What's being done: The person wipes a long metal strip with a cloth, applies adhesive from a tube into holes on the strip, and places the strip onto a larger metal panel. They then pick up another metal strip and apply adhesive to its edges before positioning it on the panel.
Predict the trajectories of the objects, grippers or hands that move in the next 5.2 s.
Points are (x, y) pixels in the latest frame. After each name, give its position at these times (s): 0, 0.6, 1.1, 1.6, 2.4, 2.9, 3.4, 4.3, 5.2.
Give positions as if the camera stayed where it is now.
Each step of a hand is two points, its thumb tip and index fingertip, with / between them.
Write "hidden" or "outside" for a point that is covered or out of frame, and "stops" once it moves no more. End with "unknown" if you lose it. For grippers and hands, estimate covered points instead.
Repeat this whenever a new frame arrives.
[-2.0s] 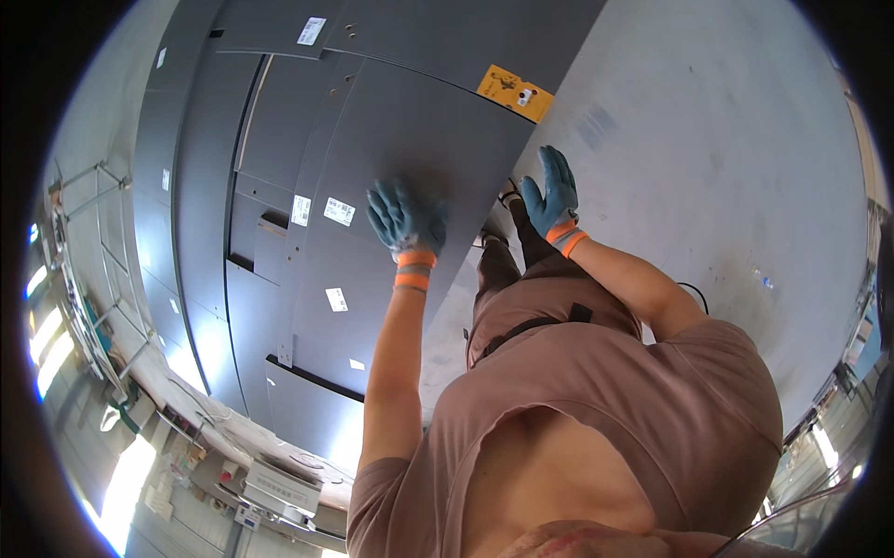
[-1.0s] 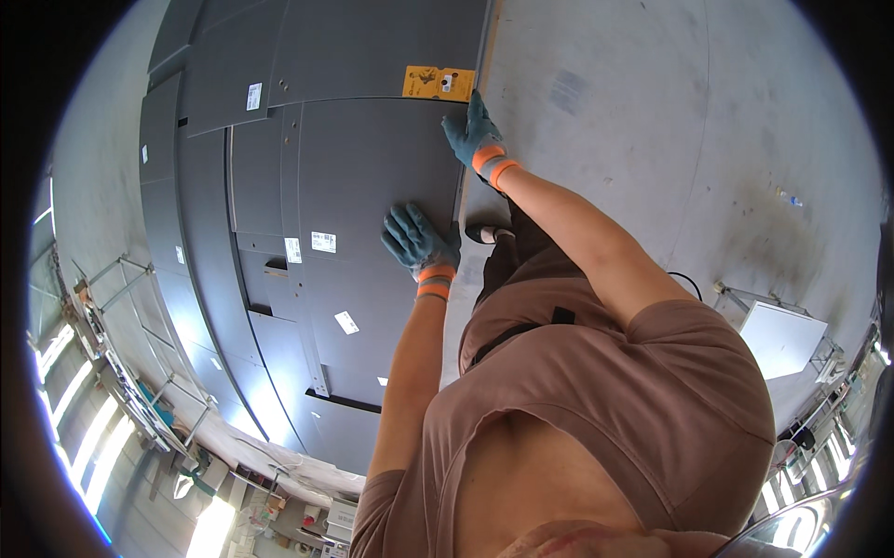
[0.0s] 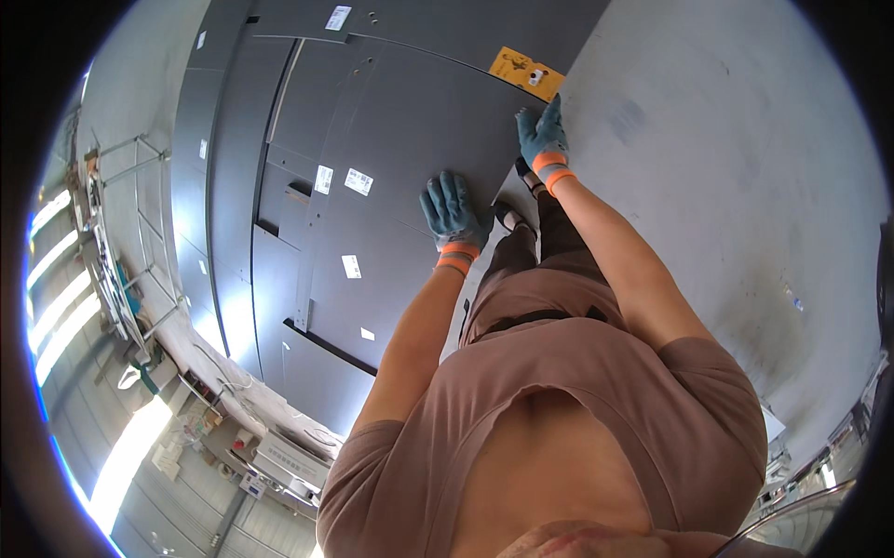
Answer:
left hand: (489, 209)/(457, 176) (508, 170)/(474, 134) (532, 129)/(489, 84) (529, 133)/(489, 86) (535, 138)/(499, 90) (541, 127)/(505, 88) (554, 110)/(510, 72) (510, 188)/(478, 217) (517, 183)/(478, 213)
right hand: (519, 110)/(554, 95) (609, 49)/(618, 44) outside outside outside outside outside (555, 104)/(513, 95) (551, 104)/(517, 97)

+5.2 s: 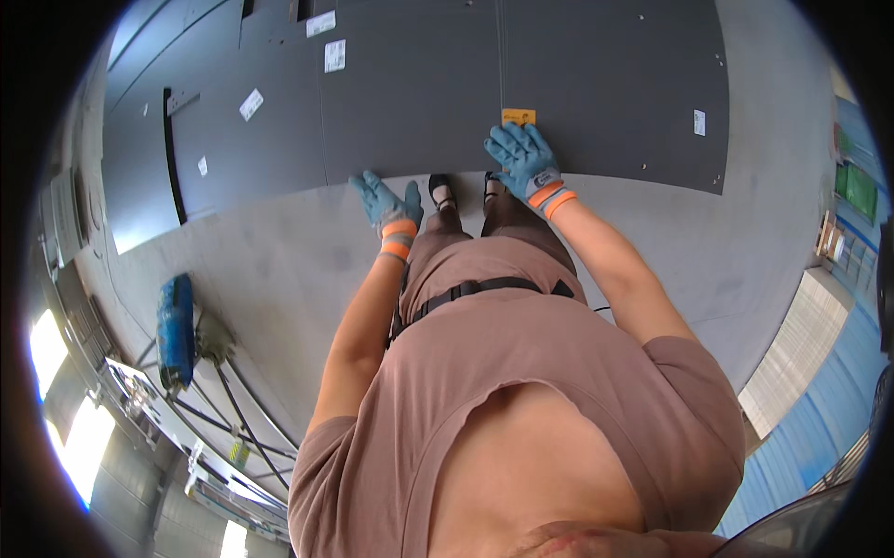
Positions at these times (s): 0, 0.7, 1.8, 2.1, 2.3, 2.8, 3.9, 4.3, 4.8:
left hand: (411, 182)/(364, 169) (567, 106)/(551, 72) (568, 112)/(549, 77) (579, 103)/(558, 72) (589, 129)/(585, 100) (419, 340)/(418, 343) (389, 345)/(398, 344) (299, 366)/(306, 362) (325, 399)/(331, 392)
right hand: (499, 169)/(488, 140) (683, 60)/(693, 56) (716, 48)/(721, 53) (666, 57)/(677, 45) (618, 112)/(622, 94) (491, 237)/(494, 232) (288, 242)/(294, 232) (264, 270)/(270, 261) (229, 354)/(229, 346)

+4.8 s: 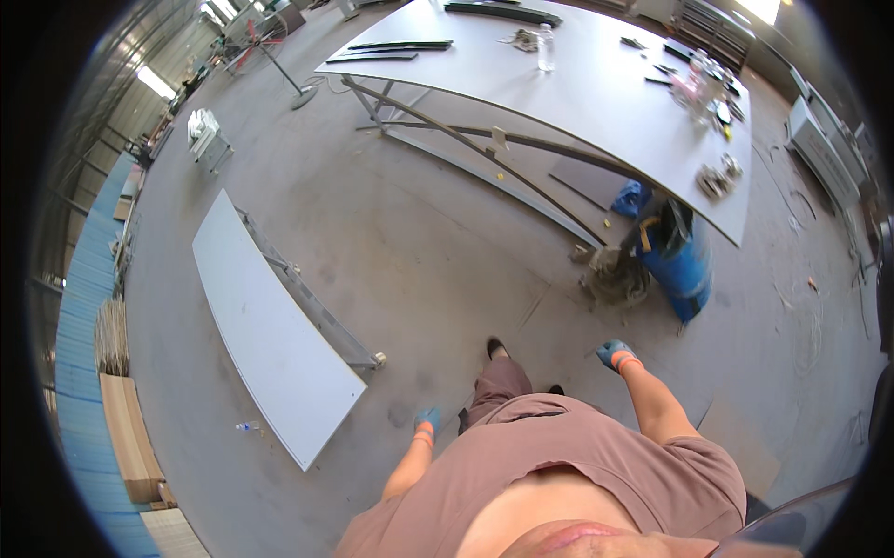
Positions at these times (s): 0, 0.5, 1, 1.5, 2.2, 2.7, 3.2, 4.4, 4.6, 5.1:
long dark gray strip with yellow tape and white label: (402, 43) (402, 43) (402, 43) (402, 43) (399, 35) (412, 28) (458, 54) (539, 112) (540, 118) (537, 122)
left hand: (437, 405)/(437, 408) (417, 239)/(418, 247) (425, 131)/(417, 130) (419, 80)/(412, 75) (418, 79)/(412, 76) (418, 69)/(407, 55) (455, 72)/(463, 65) (532, 119)/(532, 115) stops
right hand: (599, 351)/(603, 350) (523, 229)/(527, 231) (471, 88)/(469, 88) (449, 52)/(454, 48) (443, 51)/(448, 41) (458, 53)/(460, 38) (512, 87)/(517, 67) (600, 142)/(601, 150) stops

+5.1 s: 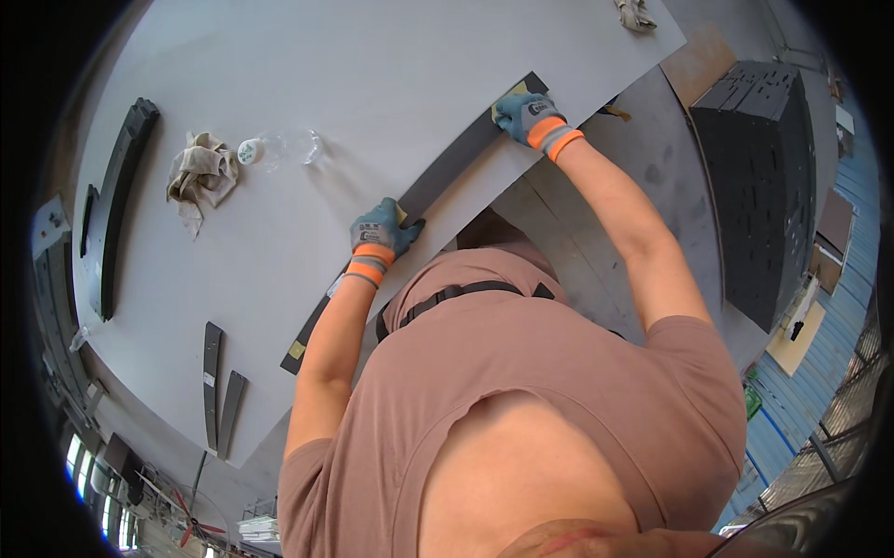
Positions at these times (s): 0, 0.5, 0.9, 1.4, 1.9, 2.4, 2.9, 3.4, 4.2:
right hand: (502, 119)/(502, 115) (503, 118)/(502, 115) (507, 111)/(506, 108) (502, 118)/(501, 114) (507, 102)/(510, 102) (512, 118)/(504, 116) (503, 112)/(506, 108) (499, 117)/(504, 112) (495, 117)/(501, 114)

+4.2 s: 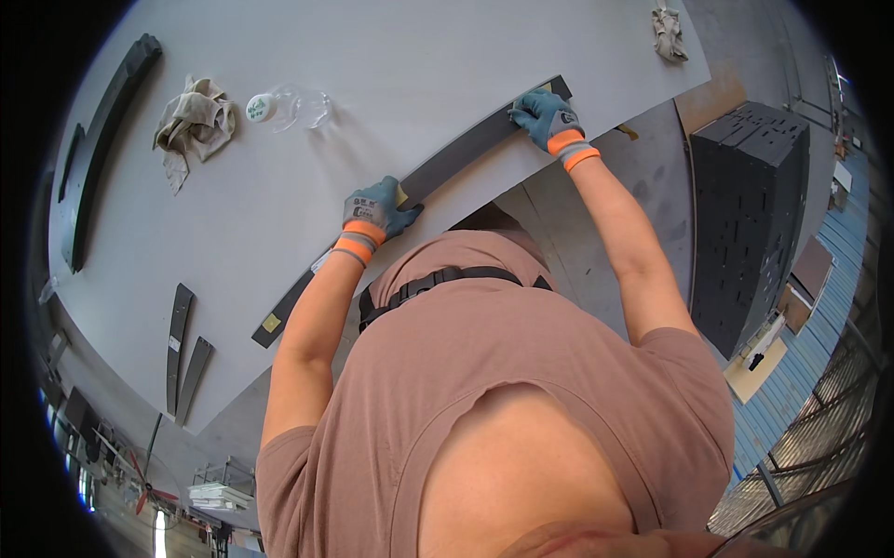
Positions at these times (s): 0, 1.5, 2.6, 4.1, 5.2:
long dark gray strip with yellow tape and white label: (409, 191) (402, 192) (403, 187) (401, 230) (401, 230)
small piece of yellow tape: (531, 95) (528, 95) (653, 27) (441, 147) (415, 178)
left hand: (421, 207)/(393, 198) (411, 212)/(382, 200) (412, 209)/(379, 193) (449, 186)/(457, 162) (365, 162)/(410, 158)
right hand: (514, 113)/(519, 111) (528, 83)/(530, 87) (662, 26)/(662, 27) (456, 123)/(454, 129) (442, 157)/(444, 158)

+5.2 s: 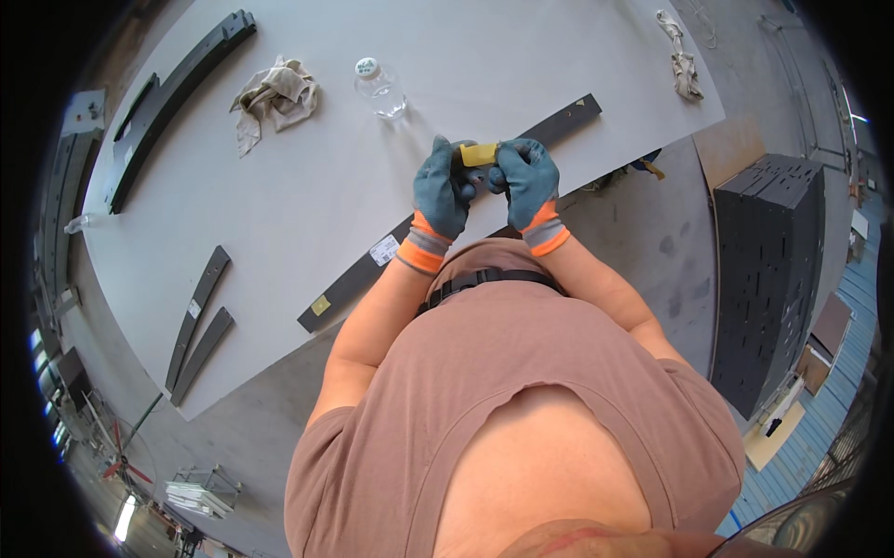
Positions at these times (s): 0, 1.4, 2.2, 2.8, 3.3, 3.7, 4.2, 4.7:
long dark gray strip with yellow tape and white label: (461, 190) (461, 190) (461, 190) (461, 190) (489, 173) (508, 159) (515, 145) (503, 140)
small piece of yellow tape: (479, 155) (476, 143) (460, 151) (509, 145) (593, 149) stops
left hand: (437, 139)/(474, 145) (451, 142)/(483, 152) (450, 145)/(454, 152) (463, 159)/(458, 159) (459, 164)/(436, 152) (474, 150)/(455, 138) (513, 158)/(501, 142) (514, 162)/(505, 145)
right hand: (502, 144)/(502, 149) (479, 157)/(479, 150) (503, 148)/(499, 136) (512, 150)/(512, 146) (591, 149)/(606, 156) (612, 153)/(613, 146) (580, 107)/(585, 108) (585, 103)/(582, 101)

